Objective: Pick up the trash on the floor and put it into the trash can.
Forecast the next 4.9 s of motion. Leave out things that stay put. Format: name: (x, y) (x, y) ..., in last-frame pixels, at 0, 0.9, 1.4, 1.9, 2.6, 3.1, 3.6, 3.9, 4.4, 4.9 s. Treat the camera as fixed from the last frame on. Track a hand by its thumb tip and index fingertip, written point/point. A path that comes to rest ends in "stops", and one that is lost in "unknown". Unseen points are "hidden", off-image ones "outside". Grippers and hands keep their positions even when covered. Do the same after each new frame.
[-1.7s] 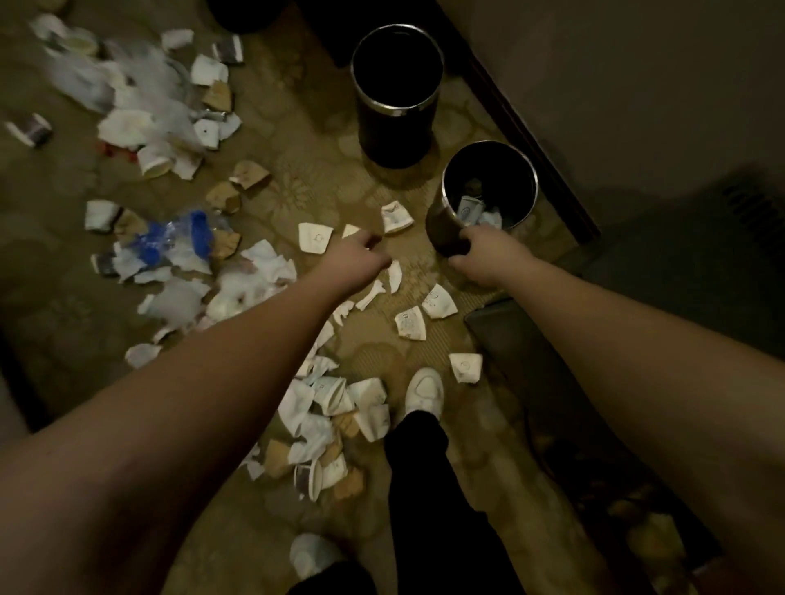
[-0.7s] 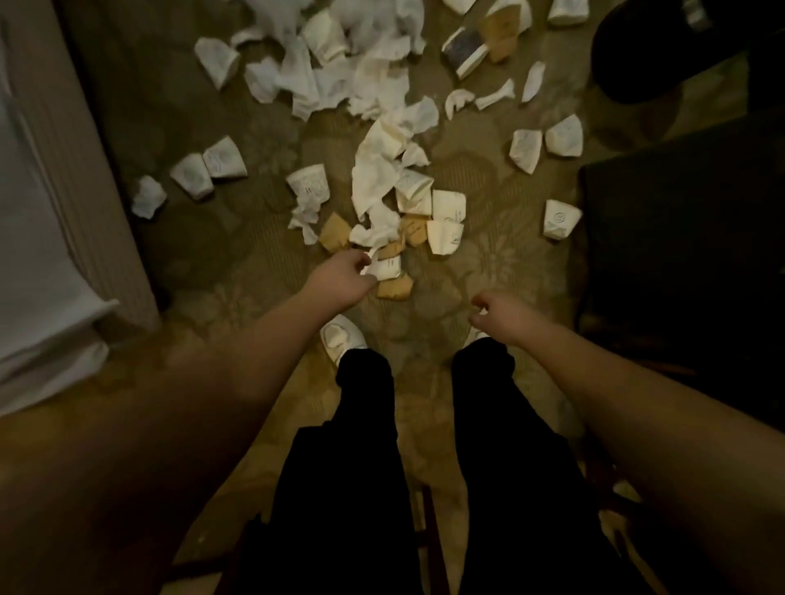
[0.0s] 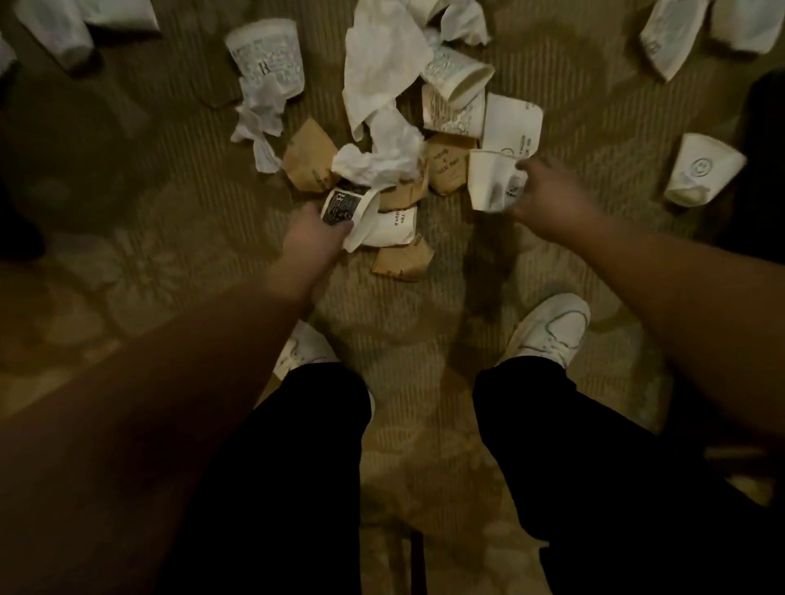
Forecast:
black patterned paper cup: (351, 213) (401, 284) (410, 267) (392, 288) (352, 248) (356, 262) (350, 259) (383, 223) (450, 27) outside
white paper cup: (495, 180) (480, 245) (454, 197) (451, 219) (464, 210) (439, 188) (441, 200) (479, 179) (621, 35) outside
flattened brown paper cup: (404, 259) (404, 259) hidden hidden (373, 225) (378, 238) (379, 245) (428, 214) outside outside
left hand: (352, 221)/(326, 211) (390, 279)/(385, 268) (408, 259)/(395, 257) (400, 285)/(385, 269) (360, 246)/(350, 217) (367, 257)/(360, 236) (357, 256)/(362, 240) (391, 218)/(401, 205) (459, 8)/(467, 1) outside
right hand: (502, 208)/(517, 160) (480, 251)/(484, 228) (453, 205)/(452, 179) (452, 231)/(445, 210) (468, 218)/(456, 202) (448, 199)/(435, 177) (460, 202)/(446, 197) (507, 187)/(481, 179) (627, 64)/(642, 4) outside

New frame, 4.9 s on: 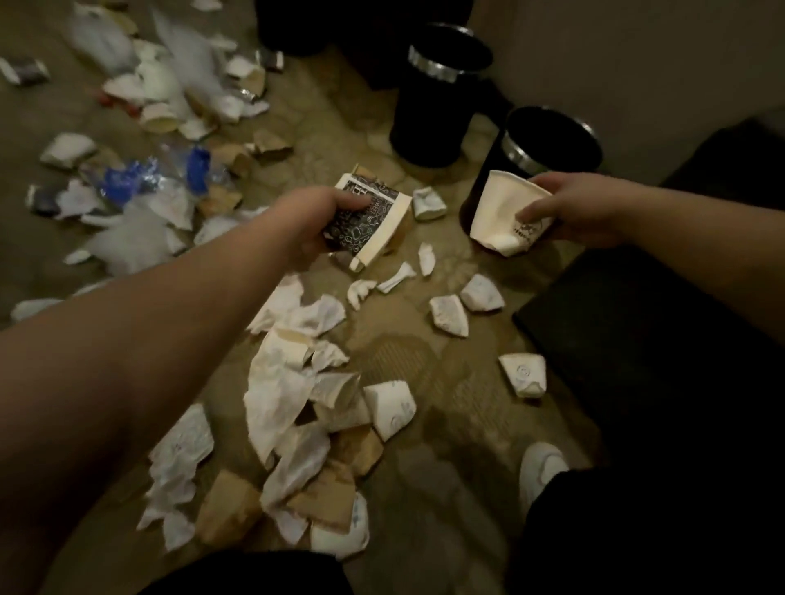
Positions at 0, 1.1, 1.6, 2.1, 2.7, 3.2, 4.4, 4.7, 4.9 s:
black patterned paper cup: (365, 221) (560, 119) hidden hidden hidden hidden hidden hidden hidden
white paper cup: (509, 213) (602, 90) hidden hidden hidden hidden hidden hidden hidden
white smiley paper cup: (524, 374) (524, 374) (524, 374) (524, 374) (524, 374) (524, 374) (373, 357) (399, 382) (410, 409)
crumpled white tissue: (296, 464) (296, 464) (296, 464) (296, 464) (296, 464) hidden (306, 450) stops
left hand: (371, 208)/(370, 211) (568, 106)/(554, 114) (550, 98)/(531, 105) (430, 174)/(412, 158) (318, 377)/(316, 360) (351, 461)/(351, 447) (309, 473)/(285, 457) (294, 464)/(298, 455) (281, 446)/(295, 435)
right hand: (516, 220)/(510, 192) (602, 86)/(604, 84) (586, 97)/(591, 93) (503, 157)/(500, 139) (440, 364)/(439, 341) (511, 413)/(518, 394) (381, 368)/(378, 343) (407, 393)/(404, 375) (414, 418)/(409, 390)

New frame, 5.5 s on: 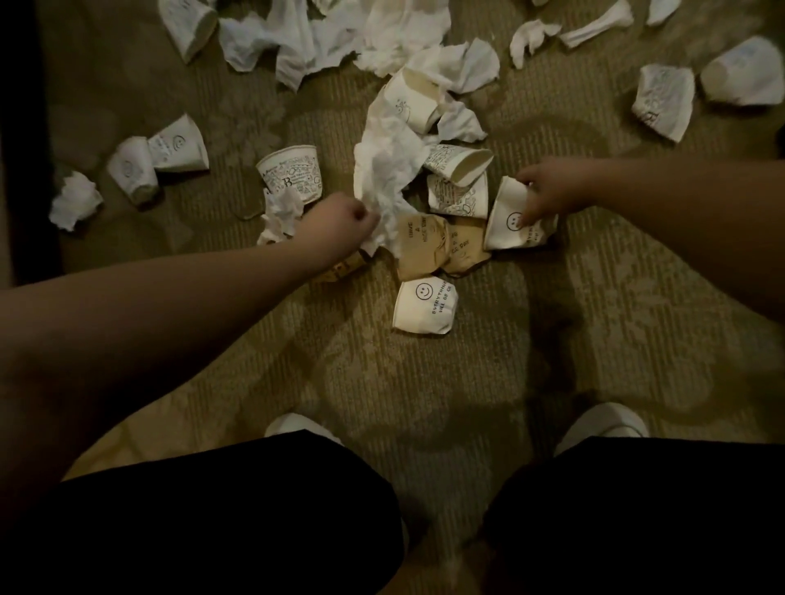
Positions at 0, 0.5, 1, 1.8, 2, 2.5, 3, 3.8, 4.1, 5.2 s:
white smiley paper cup: (515, 216) (531, 218) (535, 221) (548, 229) (549, 231) (555, 231) (522, 234) (546, 238) (528, 226) hidden
white smiley paper cup: (530, 237) (542, 244) (549, 247) (561, 255) (561, 257) (568, 258) (526, 263) (544, 268) (521, 264) hidden
crumpled white tissue: (386, 218) (423, 204) (425, 212) (434, 252) (432, 250) (429, 251) (413, 311) (426, 297) (423, 295) hidden
flattened brown paper cup: (421, 244) (421, 244) (421, 244) (421, 244) (421, 244) (421, 244) (438, 316) (438, 317) (436, 285) hidden
crushed white smiley paper cup: (424, 305) (424, 305) (424, 305) (424, 305) (424, 305) (424, 305) (424, 305) (450, 325) hidden hidden
left hand: (381, 207)/(366, 230) (404, 246)/(409, 205) (420, 225)/(413, 220) (428, 251)/(425, 236) (422, 246)/(422, 240) (423, 247)/(412, 237) (411, 311)/(412, 294) (420, 298)/(411, 287) (419, 287)/(417, 264) unknown
right hand: (512, 224)/(519, 176) (534, 230)/(542, 186) (538, 232)/(546, 197) (555, 243)/(550, 221) (555, 246)/(551, 221) (561, 244)/(554, 222) (533, 248)/(519, 229) (554, 254)/(545, 239) (535, 236)/(523, 223) unknown

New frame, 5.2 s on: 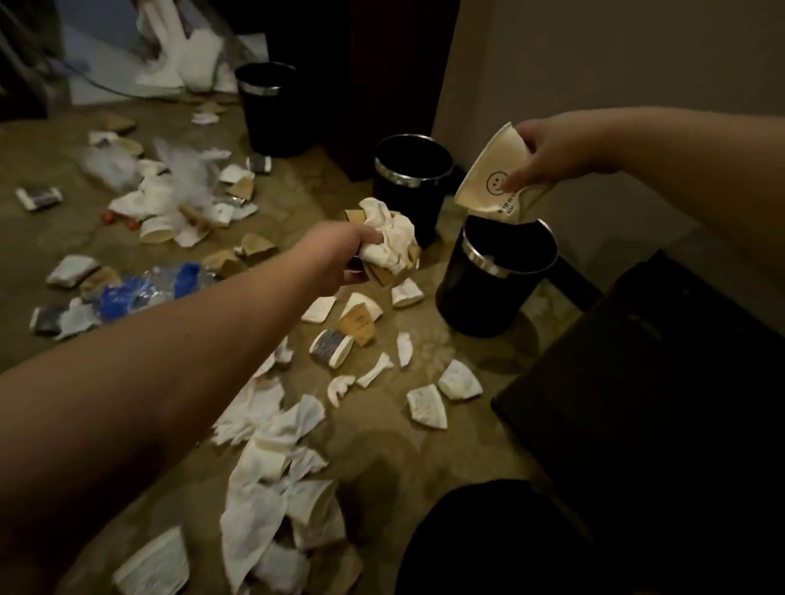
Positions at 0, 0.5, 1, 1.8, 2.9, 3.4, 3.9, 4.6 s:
white smiley paper cup: (497, 177) (545, 190) (551, 231) hidden hidden hidden hidden hidden
white smiley paper cup: (505, 210) (560, 205) hidden hidden hidden hidden hidden hidden
crumpled white tissue: (388, 236) (499, 212) (516, 231) hidden hidden hidden hidden hidden
flattened brown paper cup: (380, 266) (483, 234) (495, 249) hidden hidden hidden hidden hidden
large white tissue: (251, 521) (251, 521) (251, 521) (251, 521) (251, 521) (251, 521) (247, 527) (230, 503)
small folded white tissue: (282, 568) (282, 568) (282, 568) (282, 568) (282, 568) (282, 568) (282, 568) (259, 553)
left hand: (378, 245)/(376, 244) (497, 212)/(482, 213) (518, 209)/(491, 217) (342, 317)/(325, 295) outside/(153, 591) outside outside outside
right hand: (499, 196)/(497, 162) (544, 194)/(544, 174) (533, 219)/(536, 186) (385, 306)/(370, 274) (248, 551)/(249, 509) (232, 574)/(228, 501) (243, 538)/(250, 523) (249, 520)/(237, 508)

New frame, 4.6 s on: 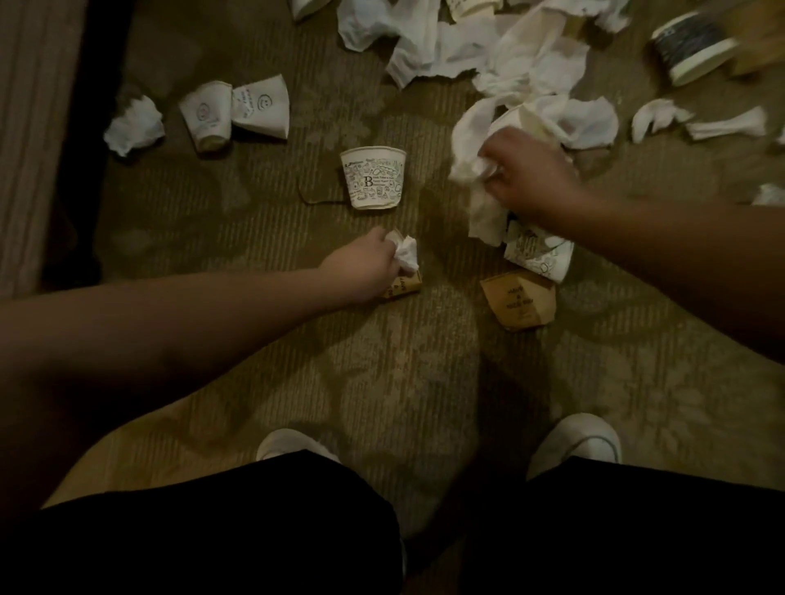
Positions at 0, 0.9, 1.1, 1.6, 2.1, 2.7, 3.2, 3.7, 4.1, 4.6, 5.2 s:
twisted white tissue: (404, 253) (393, 257) (387, 263) (361, 168) (372, 167) (336, 261) (324, 223) (322, 224) (319, 215) (416, 212) (450, 204)
crushed brown paper cup: (404, 282) (392, 280) (387, 284) (379, 197) (386, 199) (336, 291) (324, 259) (323, 258) (315, 248) (398, 244) (427, 242)
white paper cup with letter B: (373, 177) (373, 177) (373, 177) (373, 177) (378, 153) (365, 254) (355, 231) (353, 231) (348, 218) (438, 204) (465, 200)
large white tissue: (478, 147) (446, 249) (452, 251) (456, 262) (456, 263) (458, 263) (458, 265) (457, 265) (449, 255) (579, 198) (538, 223)
white doodle-print paper cup: (546, 216) (546, 216) (546, 216) (546, 216) (546, 216) (546, 216) (546, 216) (546, 216) (546, 216) (546, 216) (524, 236)
small folded white tissue: (487, 218) (478, 289) hidden hidden hidden (484, 291) (486, 293) (485, 292) (474, 284) (606, 212) hidden
left hand: (397, 255)/(386, 258) (393, 257)/(378, 243) (390, 266)/(382, 250) (366, 181)/(359, 171) (381, 170)/(355, 173) (335, 269)/(338, 237) (322, 234)/(323, 195) (320, 234)/(324, 210) (321, 222)/(326, 191) (397, 217)/(408, 182) (427, 214)/(434, 187)
right hand: (484, 183)/(476, 163) (458, 281)/(446, 267) (462, 279)/(449, 256) (460, 274)/(449, 264) (461, 275)/(451, 262) (460, 271)/(456, 268) (462, 271)/(452, 264) (461, 272)/(452, 265) (455, 265)/(449, 267) (562, 185)/(558, 186) (531, 220)/(544, 209)

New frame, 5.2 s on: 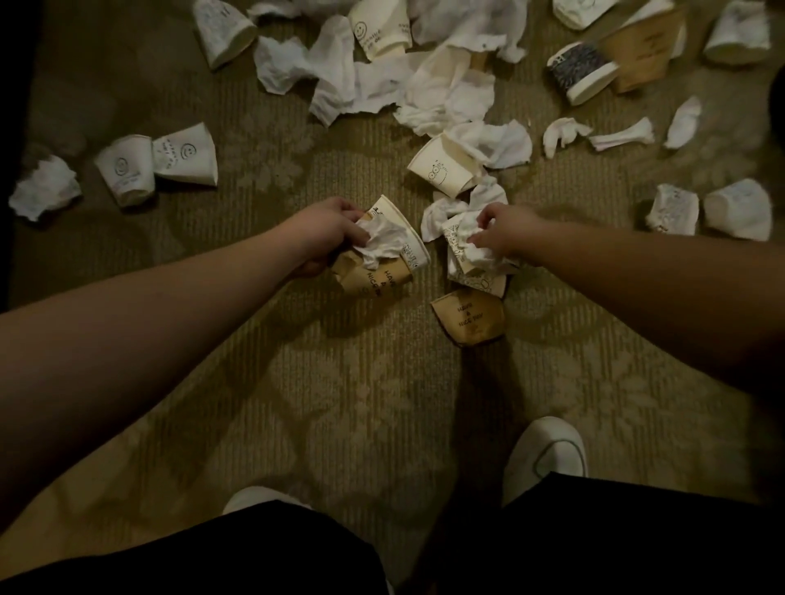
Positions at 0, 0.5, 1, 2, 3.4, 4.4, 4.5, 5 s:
twisted white tissue: (380, 239) (359, 229) (378, 53) outside hidden hidden hidden hidden
crushed brown paper cup: (372, 272) (353, 264) (369, 119) outside hidden hidden hidden hidden
white paper cup with letter B: (402, 228) (378, 218) (404, 48) outside hidden hidden hidden hidden
large white tissue: (476, 240) (482, 240) (594, 75) outside outside outside outside hidden
white doodle-print paper cup: (465, 254) (468, 272) (518, 77) outside hidden hidden hidden hidden
left hand: (367, 245)/(371, 218) (343, 238)/(348, 211) (355, 72)/(355, 35) outside outside outside outside outside
right hand: (468, 238)/(480, 226) (458, 238)/(500, 221) (542, 63)/(585, 36) outside outside outside outside outside

